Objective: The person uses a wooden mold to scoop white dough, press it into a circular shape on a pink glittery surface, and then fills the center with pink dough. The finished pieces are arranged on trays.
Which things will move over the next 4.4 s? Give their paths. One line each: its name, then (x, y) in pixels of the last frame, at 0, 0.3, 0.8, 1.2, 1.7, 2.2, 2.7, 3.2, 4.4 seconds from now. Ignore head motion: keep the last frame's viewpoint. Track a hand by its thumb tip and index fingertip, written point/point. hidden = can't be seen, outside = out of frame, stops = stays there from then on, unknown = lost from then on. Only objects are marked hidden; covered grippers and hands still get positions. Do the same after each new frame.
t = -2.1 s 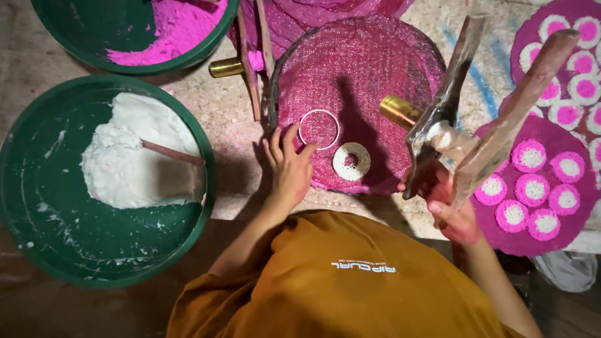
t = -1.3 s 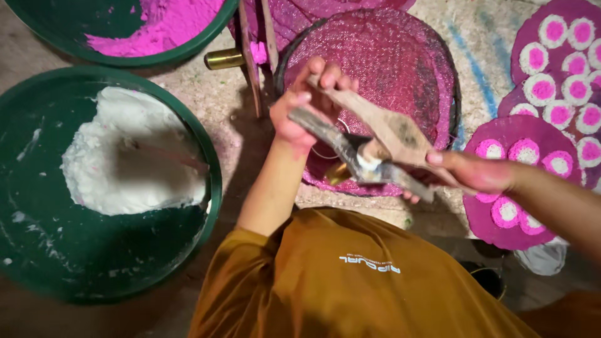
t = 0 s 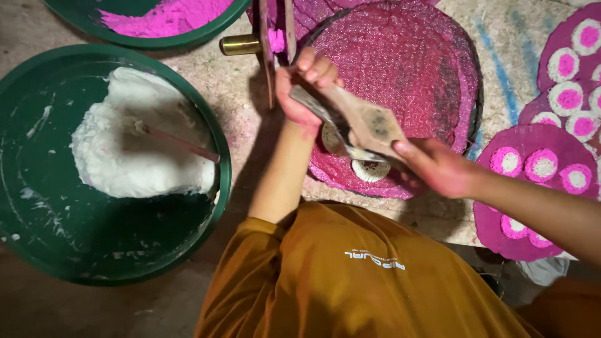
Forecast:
wooden dough press with brass nozzle: (362, 131) (446, 121) (488, 119) (461, 112) (360, 76) (360, 69) (358, 81) (483, 70) outside
thin white plastic ring: hidden (344, 134) (348, 94) (340, 91) (335, 96) (335, 96) (335, 96) (338, 95) (339, 46)
left hand: (288, 64)/(302, 69) (353, 126)/(351, 74) (347, 125)/(343, 55) (346, 93)/(336, 42) outside/(284, 11) outside/(291, 19) (280, 11)/(295, 27) (354, 112)/(332, 64) (347, 328)/(374, 308)
right hand: (402, 146)/(401, 170) (499, 149)/(460, 161) (553, 163)/(479, 138) (514, 153)/(456, 142) (399, 85)/(399, 121) (392, 82)/(401, 96) (392, 90)/(398, 109) (526, 104)/(474, 105) outside/(421, 313)

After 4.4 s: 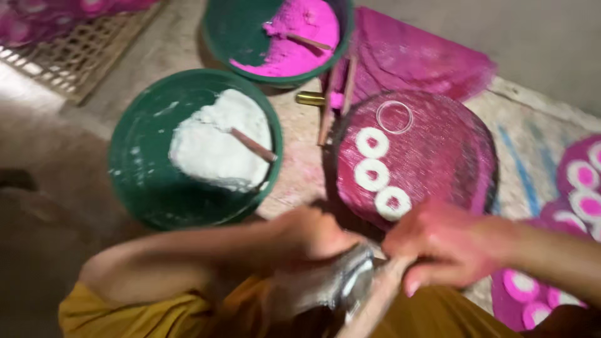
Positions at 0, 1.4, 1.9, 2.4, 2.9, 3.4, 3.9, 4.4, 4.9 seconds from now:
wooden dough press with brass nozzle: (357, 286) (152, 137) (160, 146) (147, 134) (174, 143) (95, 138) (310, 167) (357, 235) (440, 201)
wooden-handled dough spatula: (252, 145) (227, 119) (209, 142) (227, 142) (240, 133) (262, 158) (251, 152) stops
left hand: (349, 262)/(376, 253) (136, 134)/(120, 103) (176, 151)/(153, 117) (167, 141)/(134, 120) (183, 153)/(149, 117) (125, 157)/(115, 143) (279, 161)/(303, 155) (356, 202)/(359, 205) (412, 206)/(430, 194)
right hand: (413, 290)/(415, 259) (208, 119)/(201, 120) (198, 155)/(184, 139) (214, 152)/(193, 130) (228, 144)/(229, 143) (239, 160)/(246, 155) (372, 132)/(382, 49) (383, 278)/(379, 274) (463, 262)/(445, 213)

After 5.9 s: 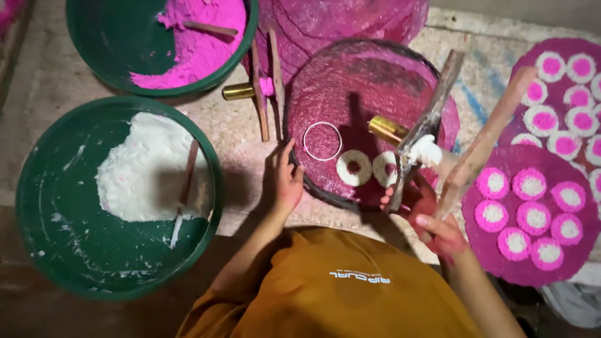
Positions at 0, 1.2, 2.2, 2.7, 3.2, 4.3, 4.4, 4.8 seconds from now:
wooden dough press with brass nozzle: (432, 155) (423, 157) (341, 143) (327, 144) (316, 139) (419, 128) (423, 126) (394, 122)
thin white plastic ring: (322, 141) (322, 141) (322, 141) (322, 141) (322, 141) (315, 142) (316, 126) (315, 122)
round tray covered with glittery pink mesh: (368, 124) (379, 137) (358, 128) stops
left hand: (299, 169)/(291, 141) (318, 189)/(316, 165) (262, 100)/(271, 83) (255, 99)/(267, 97) (237, 86)/(254, 88) (318, 169)/(306, 112) (320, 150)/(307, 93) (320, 88)/(311, 63)
right hand: (418, 223)/(405, 170) (413, 217)/(401, 173) (388, 145)/(380, 165) (358, 148)/(364, 179) (346, 152)/(347, 167) (462, 162)/(413, 148) (467, 164)/(423, 152) (430, 149)/(393, 161)

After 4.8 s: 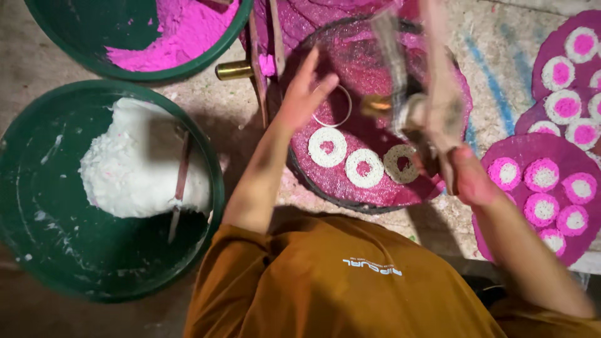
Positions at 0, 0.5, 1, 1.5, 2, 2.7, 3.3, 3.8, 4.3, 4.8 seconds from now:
wooden dough press with brass nozzle: (421, 111) (337, 87) (343, 76) (349, 94) (491, 98) (406, 213) outside (48, 327) (14, 270) (3, 281)
thin white plastic ring: (332, 106) (332, 106) (332, 106) (332, 106) (332, 105) (344, 49) stops
wooden-handled dough spatula: (180, 182) (180, 182) (180, 182) (180, 182) (180, 182) (180, 182) (180, 182) (166, 191) (154, 199) (154, 191)
left hand: (339, 71)/(326, 40) (242, 26)/(267, 40) (265, 22)/(278, 37) (272, 44)/(291, 50) (344, 126)/(319, 72) (388, 252)/(419, 190) outside/(282, 322) (102, 337)/(125, 307) (52, 266)/(6, 270) (42, 271)/outside
right hand: (462, 144)/(415, 152) (367, 96)/(384, 129) (370, 87)/(385, 100) (383, 102)/(393, 118) (532, 138)/(472, 135) (446, 260)/(475, 219) outside (43, 215)/outside (148, 195)/(143, 186) (104, 227)/(110, 226)

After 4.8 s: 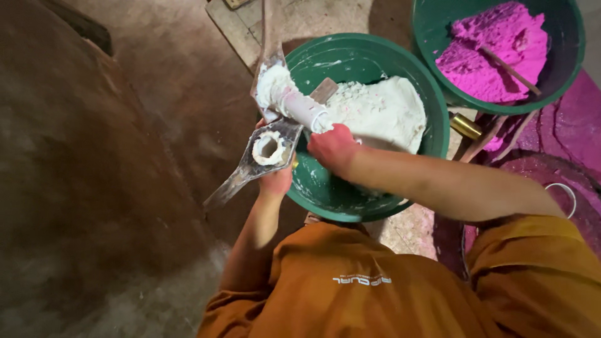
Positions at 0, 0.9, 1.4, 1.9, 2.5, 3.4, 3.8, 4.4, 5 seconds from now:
wooden dough press with brass nozzle: (274, 127) (348, 146) (400, 180) (393, 180) (388, 172) (373, 141) (348, 98) (533, 328) outside
wooden-handled dough spatula: (394, 169) (456, 170) (457, 199) (445, 208) (431, 191) (408, 180) (420, 166) (406, 142) (406, 142)
left hand: (293, 144)/(272, 119) (355, 145)/(343, 118) (411, 191)/(417, 169) (403, 203)/(406, 158) (395, 196)/(407, 145) (386, 155)/(363, 99) (363, 138)/(358, 118) (480, 302)/(490, 280) (562, 332)/(577, 315)
right hand: (327, 153)/(327, 155) (496, 192)/(460, 179) (452, 222)/(441, 199) (442, 222)/(434, 203) (437, 211)/(431, 195) (428, 196)/(422, 165) (442, 192)/(433, 161) outside outside

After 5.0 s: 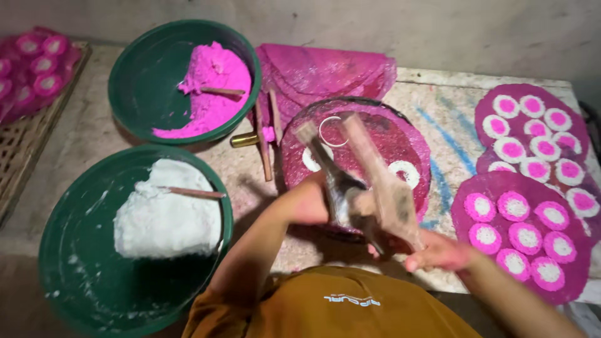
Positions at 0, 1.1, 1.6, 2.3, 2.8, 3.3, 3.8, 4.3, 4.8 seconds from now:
wooden dough press with brass nozzle: (366, 199) (406, 183) (317, 188) (310, 157) (317, 149) (308, 163) (402, 167) (449, 168) (454, 175)
thin white plastic ring: (334, 131) (334, 131) (334, 131) (334, 131) (334, 131) (326, 159) (318, 186) (348, 165) (355, 168)
left hand: (347, 214)/(352, 192) (294, 210)/(269, 180) (242, 139)/(280, 111) (242, 126)/(255, 122) (262, 117)/(272, 118) (254, 122)/(261, 126) (317, 200)/(314, 152) (345, 183)/(349, 135) (365, 167)/(358, 130)
right hand: (403, 264)/(370, 227) (400, 240)/(399, 212) (365, 201)/(348, 228) (345, 159)/(350, 191) (342, 154)/(356, 171) (341, 171)/(351, 200) (437, 190)/(404, 190) (477, 205)/(443, 191) (473, 210)/(444, 205)

